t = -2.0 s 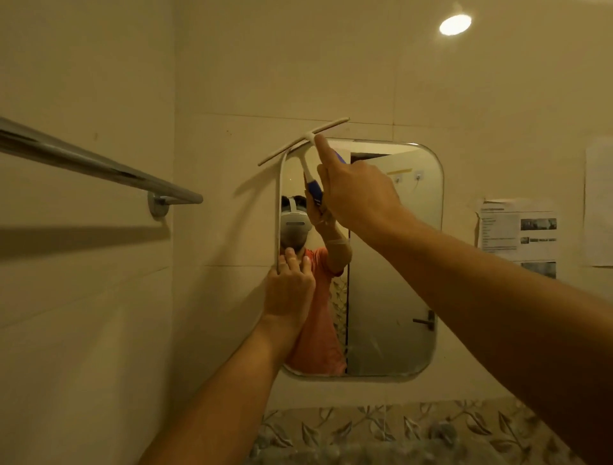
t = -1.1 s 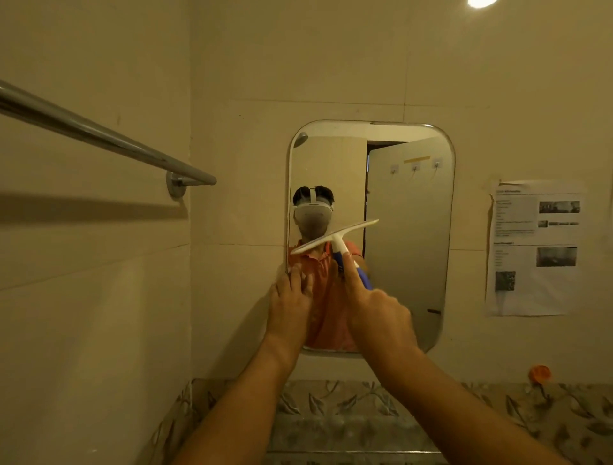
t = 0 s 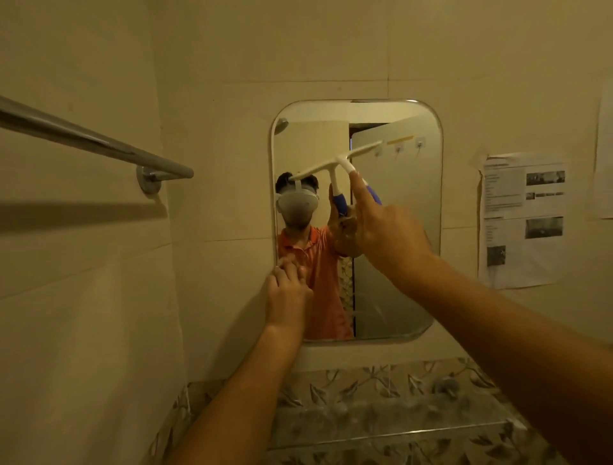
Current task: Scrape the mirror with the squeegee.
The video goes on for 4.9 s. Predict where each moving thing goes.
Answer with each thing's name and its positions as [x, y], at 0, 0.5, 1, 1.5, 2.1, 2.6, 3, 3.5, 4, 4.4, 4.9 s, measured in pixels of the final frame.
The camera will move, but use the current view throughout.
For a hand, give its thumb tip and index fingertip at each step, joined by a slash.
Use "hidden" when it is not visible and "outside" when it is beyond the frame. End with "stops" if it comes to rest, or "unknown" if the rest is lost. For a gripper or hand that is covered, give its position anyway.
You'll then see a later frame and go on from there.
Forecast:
white squeegee with blue handle: [347, 165] [364, 224] [403, 95] [404, 146] [387, 225] [460, 135] [431, 203] [401, 235] [371, 131] [371, 201] [381, 290]
left hand: [296, 283]/[296, 267] [298, 285]/[298, 262] [295, 290]/[289, 275] [292, 291]/[291, 276] [298, 283]/[295, 268] [296, 285]/[292, 268] [297, 284]/[293, 270] [298, 287]/[293, 272] [294, 285]/[288, 286] [296, 290]/[296, 263] [290, 308]/[291, 274]
right hand: [355, 214]/[361, 164] [361, 282]/[376, 228] [404, 110]/[409, 76] [398, 177]/[412, 137] [377, 246]/[393, 215] [451, 148]/[462, 131] [413, 228]/[441, 197] [387, 258]/[413, 230] [378, 167]/[385, 119] [374, 257]/[384, 206] [385, 351]/[400, 302]

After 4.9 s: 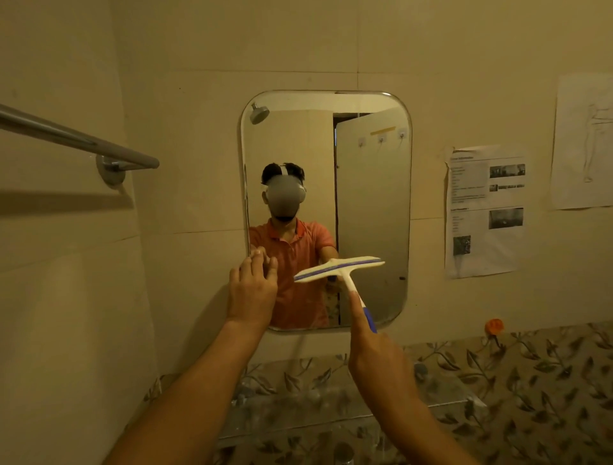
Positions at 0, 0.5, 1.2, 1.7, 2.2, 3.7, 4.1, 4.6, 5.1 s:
white squeegee with blue handle: [348, 279] [296, 148] [297, 247] [286, 250] [279, 265] [354, 238] [337, 313] [425, 252] [391, 306]
left hand: [262, 299]/[264, 266] [272, 301]/[254, 275] [226, 273]/[226, 255] [228, 238]/[244, 205] [248, 240]/[243, 220] [251, 246]/[242, 225] [250, 247]/[243, 226] [249, 253]/[245, 231] [249, 254]/[242, 226]
right hand: [352, 337]/[365, 289] [305, 203]/[310, 149] [311, 309]/[308, 258] [299, 312]/[302, 257] [300, 329]/[296, 280] [341, 276]/[366, 240] [324, 355]/[346, 319] [414, 274]/[435, 254] [373, 329]/[396, 313]

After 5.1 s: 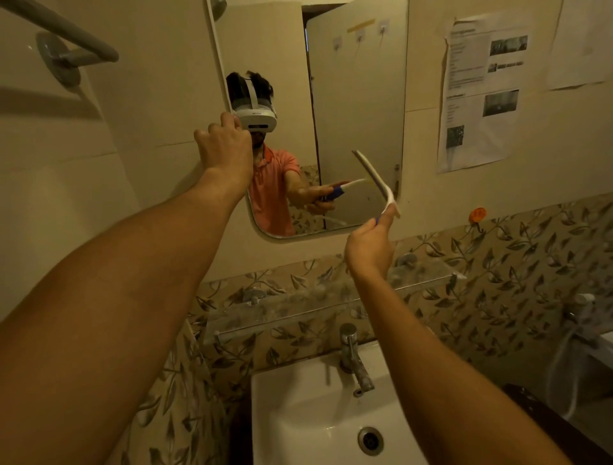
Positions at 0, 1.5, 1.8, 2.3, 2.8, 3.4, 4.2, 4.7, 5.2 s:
white squeegee with blue handle: [390, 197] [317, 204] [335, 231] [274, 208] [325, 239] [363, 227] [380, 250] [378, 242] [368, 209]
left hand: [242, 162]/[229, 132] [247, 167]/[234, 143] [246, 177]/[236, 149] [248, 169]/[233, 143] [249, 174]/[236, 143] [248, 168]/[238, 144] [249, 168]/[238, 143] [250, 165]/[242, 147] [251, 160]/[236, 141]
right hand: [373, 220]/[394, 204] [355, 252]/[335, 213] [372, 277]/[353, 239] [319, 237]/[287, 207] [369, 272]/[340, 244] [402, 263]/[382, 229] [406, 295]/[396, 258] [393, 283]/[398, 247] [369, 250]/[382, 214]

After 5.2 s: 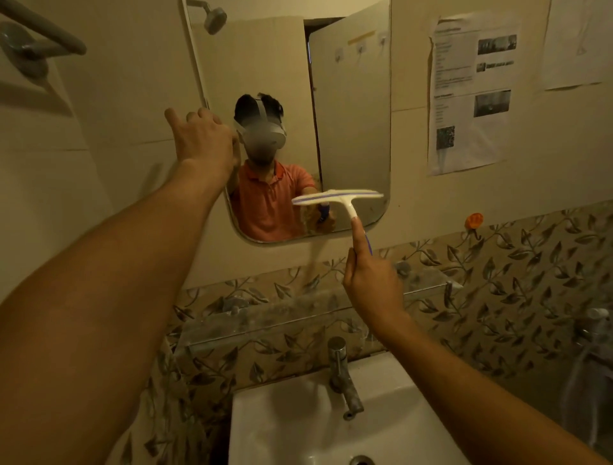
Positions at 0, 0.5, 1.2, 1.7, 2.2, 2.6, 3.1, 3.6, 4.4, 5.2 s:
white squeegee with blue handle: [351, 209] [345, 244] [299, 130] [314, 210] [331, 252] [385, 161] [373, 200] [314, 181] [324, 244] [335, 224]
right hand: [352, 254]/[365, 215] [348, 289]/[360, 249] [302, 175]/[309, 123] [323, 254]/[327, 202] [337, 285]/[343, 243] [382, 187]/[393, 156] [370, 224]/[380, 197] [314, 218]/[325, 175] [334, 287]/[336, 240] [341, 264]/[350, 225]

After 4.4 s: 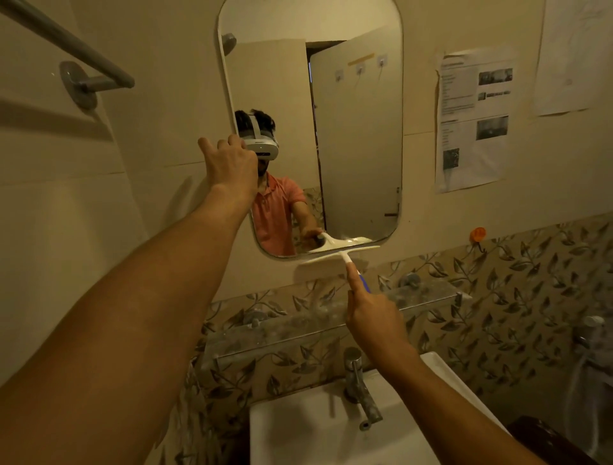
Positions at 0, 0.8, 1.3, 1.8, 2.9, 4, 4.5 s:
white squeegee with blue handle: [347, 259] [357, 240] [380, 257] [395, 239] [344, 234] [358, 248] [357, 120]
right hand: [357, 299]/[358, 255] [363, 277]/[371, 240] [385, 292]/[391, 256] [402, 269]/[405, 236] [352, 269]/[356, 228] [363, 274]/[361, 239] [359, 142]/[359, 109]

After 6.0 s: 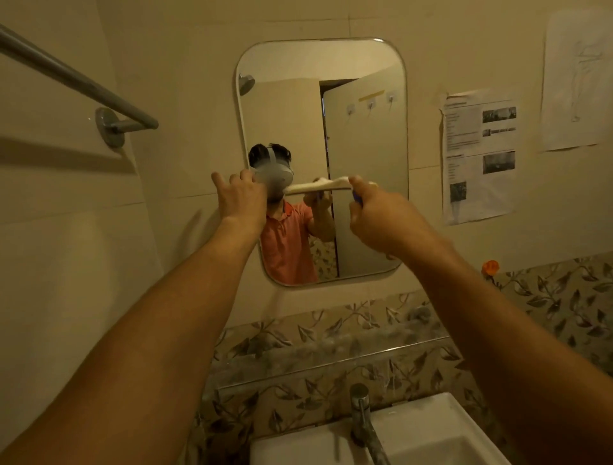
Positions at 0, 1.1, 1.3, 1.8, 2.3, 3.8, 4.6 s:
white squeegee with blue handle: [351, 182] [339, 241] [342, 265] [350, 165] [336, 147] [333, 275] [366, 177]
left hand: [258, 208]/[254, 195] [258, 205]/[254, 192] [257, 205]/[255, 190] [257, 202]/[256, 190] [255, 203]/[255, 190] [257, 200]/[250, 182] [258, 201]/[252, 182]
right hand: [346, 191]/[349, 173] [349, 272]/[341, 231] [349, 288]/[344, 254] [353, 183]/[350, 161] [338, 165]/[337, 144] [341, 301]/[336, 266] [371, 196]/[369, 165]

